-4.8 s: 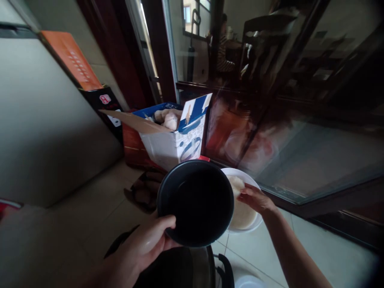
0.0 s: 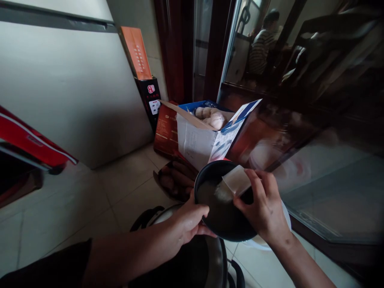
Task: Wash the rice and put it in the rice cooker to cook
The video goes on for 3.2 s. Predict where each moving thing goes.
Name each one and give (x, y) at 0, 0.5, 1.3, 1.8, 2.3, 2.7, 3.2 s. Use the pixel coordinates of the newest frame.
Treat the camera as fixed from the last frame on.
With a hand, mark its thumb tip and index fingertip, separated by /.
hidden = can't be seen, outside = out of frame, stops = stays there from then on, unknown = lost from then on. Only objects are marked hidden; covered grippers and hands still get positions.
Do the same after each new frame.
clear plastic measuring cup: (235, 182) (226, 188) (270, 191) (260, 208) (269, 202) (256, 209) (273, 201)
right hand: (238, 189)/(244, 169) (238, 200)/(230, 182) (266, 193)/(278, 185) (257, 207)/(265, 203) (278, 201)/(279, 199) (253, 211)/(258, 203) (285, 202)/(281, 199)

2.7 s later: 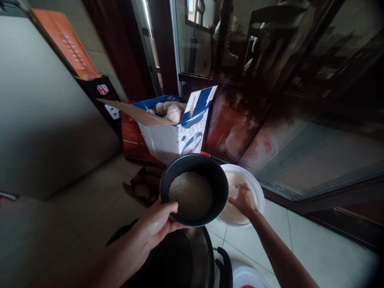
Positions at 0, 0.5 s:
clear plastic measuring cup: (235, 193) (244, 181)
right hand: (232, 195)/(236, 187) (253, 180)/(252, 178)

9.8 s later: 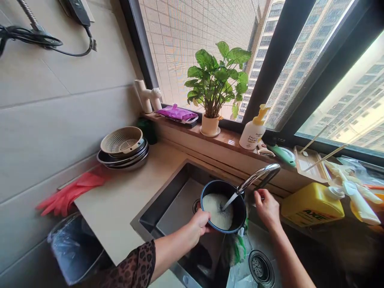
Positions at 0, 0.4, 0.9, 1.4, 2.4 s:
chrome faucet lever: (259, 197) (266, 202) (266, 202) (266, 202) (259, 195)
right hand: (252, 190)/(252, 192) (224, 198)/(223, 197) (214, 215)/(211, 212) (226, 201)/(224, 202) (258, 192)/(262, 194)

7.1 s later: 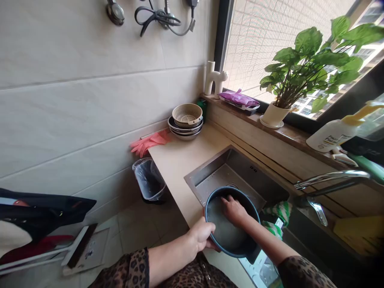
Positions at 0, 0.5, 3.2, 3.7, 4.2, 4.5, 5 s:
dark rice cooker inner pot: (233, 222) (235, 222) (234, 223) (233, 223) (233, 225) (232, 224) (237, 209)
left hand: (216, 236)/(217, 222) (216, 235)/(218, 223) (217, 234)/(218, 222) (216, 235)/(219, 221) (215, 236)/(217, 224) (215, 237)/(217, 224) (219, 220)/(220, 208)
right hand: (224, 211)/(220, 202) (213, 232)/(210, 231) (212, 233)/(211, 231) (212, 218)/(216, 202) (212, 223)/(211, 203) (216, 220)/(213, 205) (243, 211)/(236, 207)

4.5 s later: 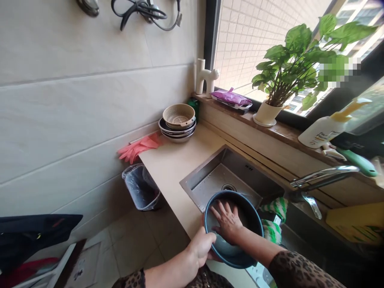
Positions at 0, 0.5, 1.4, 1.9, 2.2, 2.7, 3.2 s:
dark rice cooker inner pot: (233, 229) (238, 213) (240, 207) (244, 211) (243, 207) (241, 200) (242, 202)
left hand: (217, 244)/(218, 230) (221, 227)/(221, 213) (227, 215)/(226, 203) (232, 214)/(226, 198) (229, 211)/(224, 196) (228, 185)/(223, 178) (236, 178)/(232, 170)
right hand: (217, 225)/(213, 209) (243, 214)/(236, 209) (276, 187)/(260, 184) (225, 195)/(226, 193) (252, 193)/(253, 184) (254, 218)/(253, 212) (253, 224)/(252, 220)

